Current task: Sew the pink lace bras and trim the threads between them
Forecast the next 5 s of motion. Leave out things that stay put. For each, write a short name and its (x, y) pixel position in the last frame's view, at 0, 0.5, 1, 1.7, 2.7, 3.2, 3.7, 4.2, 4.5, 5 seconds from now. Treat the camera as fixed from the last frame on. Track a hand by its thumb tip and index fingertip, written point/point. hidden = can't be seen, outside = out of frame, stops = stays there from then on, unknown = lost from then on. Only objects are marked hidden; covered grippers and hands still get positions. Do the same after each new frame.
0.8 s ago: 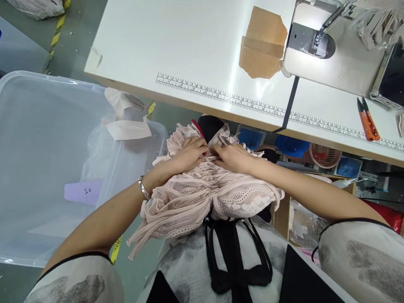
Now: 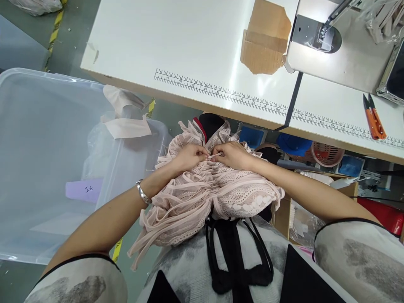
left hand: (209, 156)/(210, 159) (211, 161)/(208, 161) (210, 162)/(209, 159) (187, 158)/(193, 153) (201, 159)/(211, 157) (217, 167)/(211, 166) (216, 164)/(211, 161) (213, 159)/(211, 161) (215, 163)/(211, 161) (214, 164)/(211, 161)
right hand: (212, 159)/(214, 158) (213, 160)/(215, 159) (214, 160)/(214, 158) (214, 151)/(206, 152) (218, 162)/(216, 161) (218, 161)/(216, 157) (217, 154)/(216, 158) stops

